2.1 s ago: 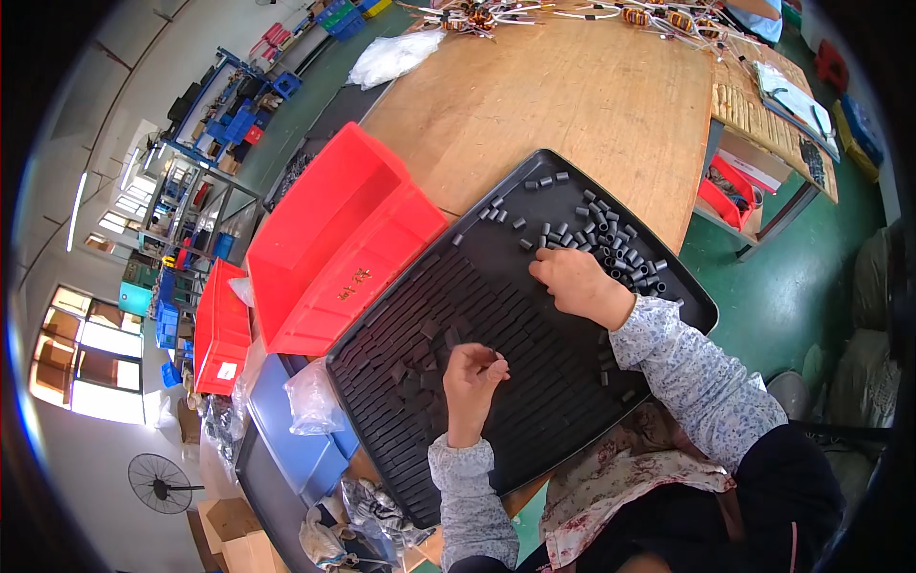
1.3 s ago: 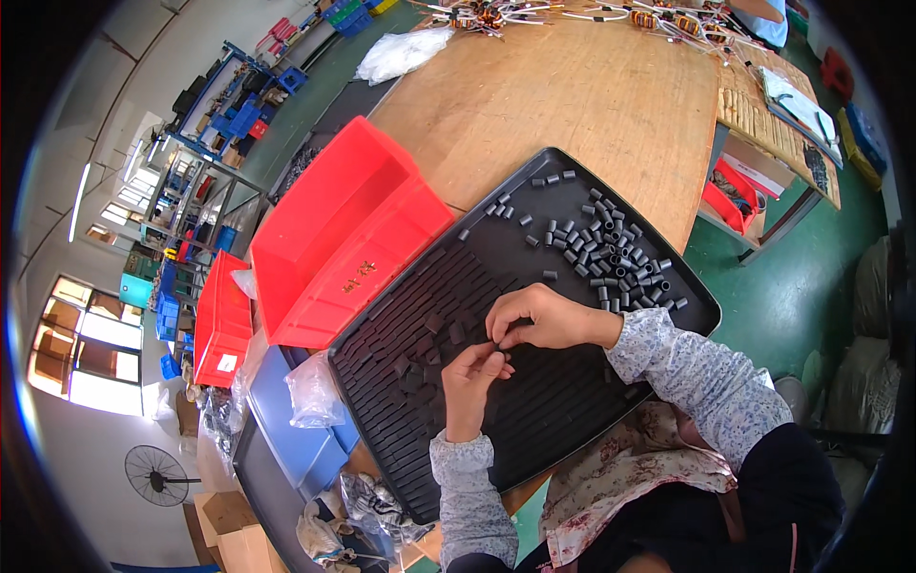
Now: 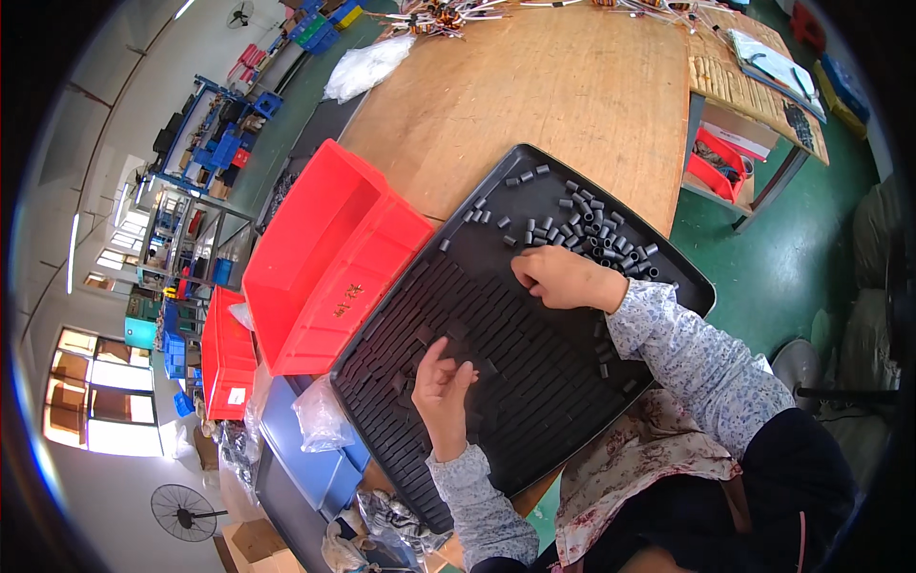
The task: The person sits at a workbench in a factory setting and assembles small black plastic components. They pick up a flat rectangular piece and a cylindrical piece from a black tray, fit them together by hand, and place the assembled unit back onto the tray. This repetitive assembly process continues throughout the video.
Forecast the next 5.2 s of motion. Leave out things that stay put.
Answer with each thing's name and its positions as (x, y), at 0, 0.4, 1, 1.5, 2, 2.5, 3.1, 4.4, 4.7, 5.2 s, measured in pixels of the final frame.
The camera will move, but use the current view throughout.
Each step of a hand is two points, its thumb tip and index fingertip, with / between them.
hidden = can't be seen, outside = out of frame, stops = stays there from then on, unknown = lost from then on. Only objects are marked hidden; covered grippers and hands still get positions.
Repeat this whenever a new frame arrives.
flat black sleeve: (461, 367) (485, 359) (485, 354) hidden hidden hidden hidden hidden hidden hidden
flat black sleeve: hidden hidden hidden (466, 371) (476, 364) (485, 361) (487, 356) (483, 365) (481, 364) hidden
left hand: (466, 363)/(455, 350) (494, 364)/(485, 357) (491, 363)/(481, 346) (480, 364)/(477, 362) (472, 359)/(467, 364) (498, 366)/(481, 370) (497, 365)/(480, 352) (492, 366)/(484, 362) (486, 365)/(483, 355) (516, 365)/(505, 349)
right hand: (537, 294)/(532, 284) (490, 329)/(489, 326) (494, 342)/(488, 338) (486, 265)/(478, 255) (519, 250)/(509, 236) (522, 266)/(515, 253) (495, 329)/(495, 315) (480, 356)/(479, 352) (491, 361)/(485, 356) (477, 261)/(477, 258)

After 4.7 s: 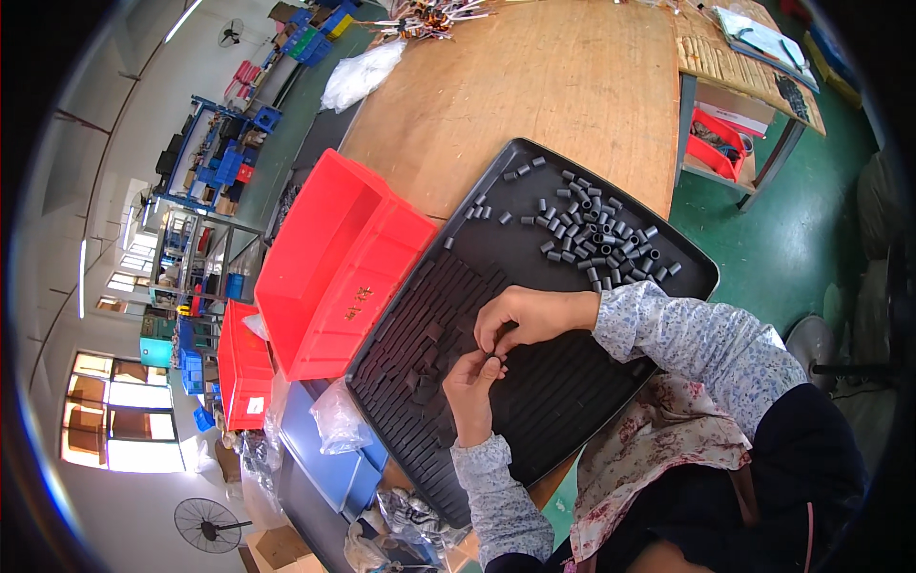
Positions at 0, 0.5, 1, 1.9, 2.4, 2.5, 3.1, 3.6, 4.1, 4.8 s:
flat black sleeve: hidden hidden (500, 348) (486, 357) (484, 352) (470, 323) hidden hidden hidden hidden
small dark gray cylinder: hidden hidden hidden (479, 342) (482, 348) (469, 320) hidden hidden hidden hidden
left hand: (496, 357)/(493, 348) (526, 356)/(514, 341) (507, 350)/(500, 347) (488, 357)/(486, 346) (480, 351)/(484, 339) (468, 341)/(469, 328) (490, 331)/(487, 326) (498, 342)/(492, 347) (511, 350)/(505, 350) (556, 355)/(542, 332)
right hand: (500, 353)/(493, 348) (482, 256)/(482, 253) (515, 246)/(499, 238) (488, 335)/(484, 330) (489, 342)/(481, 338) (479, 312)/(474, 309) (474, 241)/(454, 235) (488, 278)/(479, 272) (494, 338)/(494, 332) (478, 229)/(480, 222)

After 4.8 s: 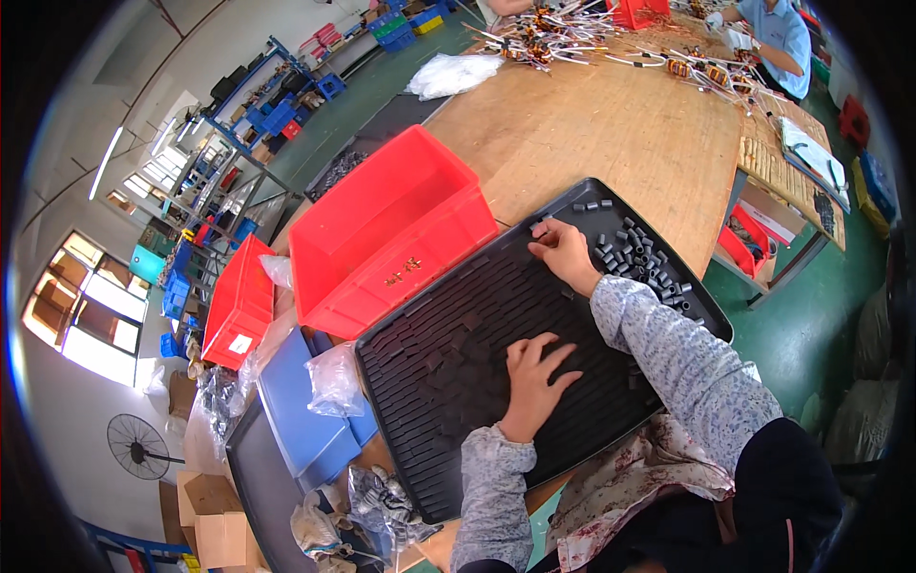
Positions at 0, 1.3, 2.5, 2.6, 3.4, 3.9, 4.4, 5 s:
left hand: (576, 375)/(571, 350) (545, 357)/(537, 350) (538, 363)/(530, 356) (537, 361)/(530, 356) (532, 361)/(530, 354) (531, 388)/(520, 374) (526, 374)/(521, 372) (536, 378)/(532, 371)
right hand: (533, 245)/(536, 240) (572, 302)/(567, 287) (537, 340)/(536, 328) (537, 347)/(537, 339) (543, 353)/(539, 350) (527, 242)/(525, 236) (556, 250)/(549, 238) (534, 367)/(533, 361)

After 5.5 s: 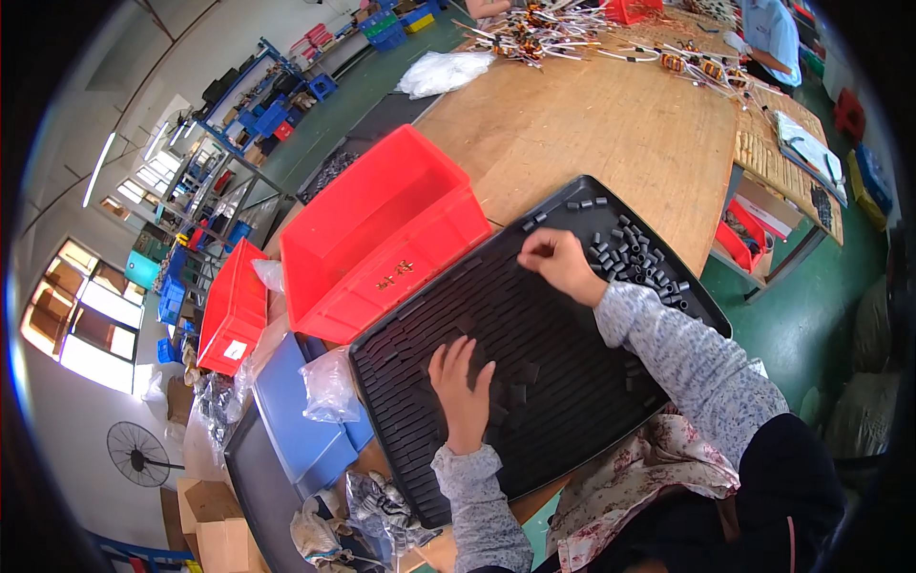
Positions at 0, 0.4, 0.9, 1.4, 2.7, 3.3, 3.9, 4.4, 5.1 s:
flat black sleeve: hidden hidden (505, 373) (524, 377) (535, 380) hidden hidden hidden hidden
flat black sleeve: hidden hidden hidden hidden hidden hidden (489, 384) (542, 398) (560, 391)
left hand: (494, 365)/(479, 344) (497, 364)/(493, 354) (514, 373)/(507, 377) (531, 381)/(527, 370) (543, 383)/(538, 375) (528, 384)/(519, 366) (503, 373)/(501, 365) (536, 389)/(533, 397) (567, 402)/(560, 380)
right hand: (523, 262)/(524, 255) (520, 245)/(516, 234) (560, 287)/(554, 270) (543, 329)/(549, 322) (533, 367)/(536, 364) (628, 368)/(631, 357) (658, 375)/(660, 360) (648, 404)/(644, 393) (637, 392)/(629, 369)

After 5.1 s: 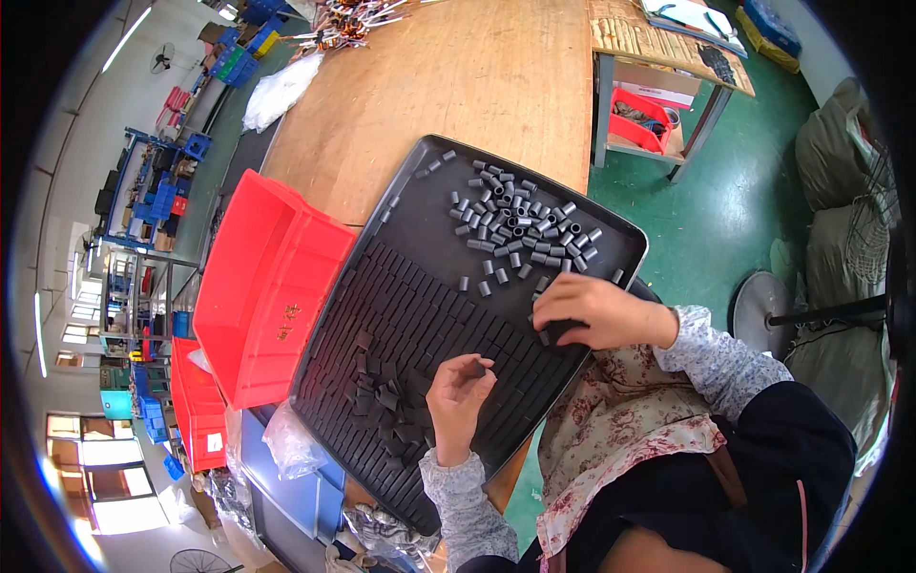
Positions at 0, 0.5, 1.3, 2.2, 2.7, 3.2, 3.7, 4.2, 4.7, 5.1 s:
flat black sleeve: (481, 368) (499, 377) (519, 384) hidden hidden hidden hidden hidden hidden hidden
flat black sleeve: hidden hidden hidden hidden (454, 380) (486, 371) (514, 381) hidden hidden hidden
small dark gray cylinder: hidden (543, 331) (520, 381) hidden hidden hidden hidden hidden hidden hidden
small dark gray cylinder: hidden (519, 321) (519, 321) (519, 321) (517, 319) (514, 346) (510, 373) hidden hidden hidden
left hand: (492, 376)/(476, 357) (506, 384)/(494, 368) (523, 391)/(518, 377) (465, 379)/(449, 366) (460, 376)/(449, 385) (498, 376)/(489, 371) (518, 391)/(514, 378) (442, 373)/(426, 359) (422, 374)/(402, 356) (480, 378)/(464, 354)
right hand: (563, 339)/(541, 322) (548, 312)/(537, 297) (529, 381)/(525, 374) (560, 318)/(546, 299) (536, 329)/(515, 310) (535, 328)/(531, 320) (517, 377)/(514, 369) (542, 327)/(543, 318) (556, 336)/(553, 325) (588, 303)/(581, 280)

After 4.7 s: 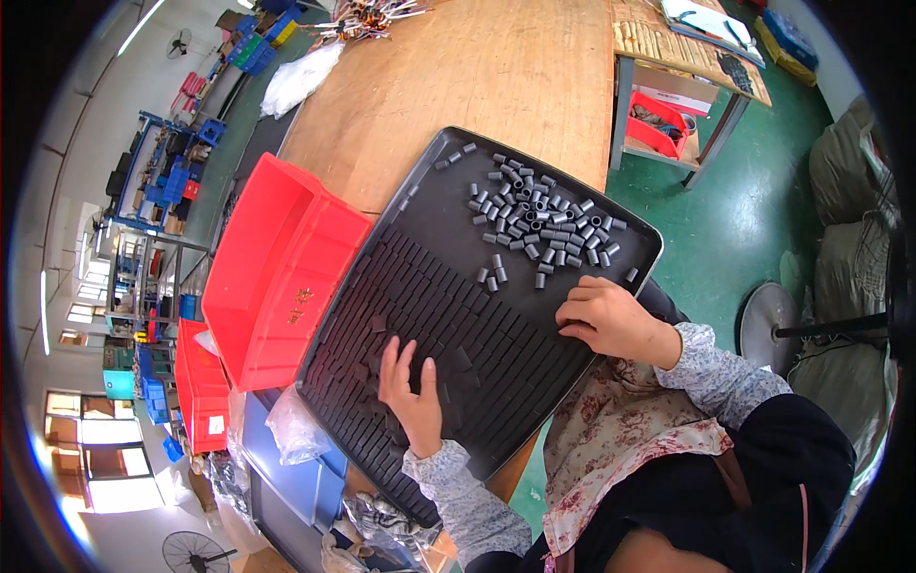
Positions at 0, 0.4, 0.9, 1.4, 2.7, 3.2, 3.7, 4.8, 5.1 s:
flat black sleeve: hidden hidden (476, 368) (504, 366) (531, 373) hidden hidden hidden hidden
left hand: (432, 363)/(413, 344) (490, 370)/(476, 345) (488, 369)/(476, 369) (515, 375)/(505, 358) (535, 385)/(533, 368) (506, 368)/(501, 351) (472, 352)/(459, 342) (501, 358)/(491, 351) (501, 366)/(487, 377)
right hand: (568, 332)/(566, 321) (602, 301)/(596, 277) (602, 304)/(599, 295) (608, 305)/(598, 300) (540, 375)/(522, 370) (556, 329)/(550, 318) (558, 321)/(551, 313) (528, 351)/(529, 343) (533, 363)/(531, 351)

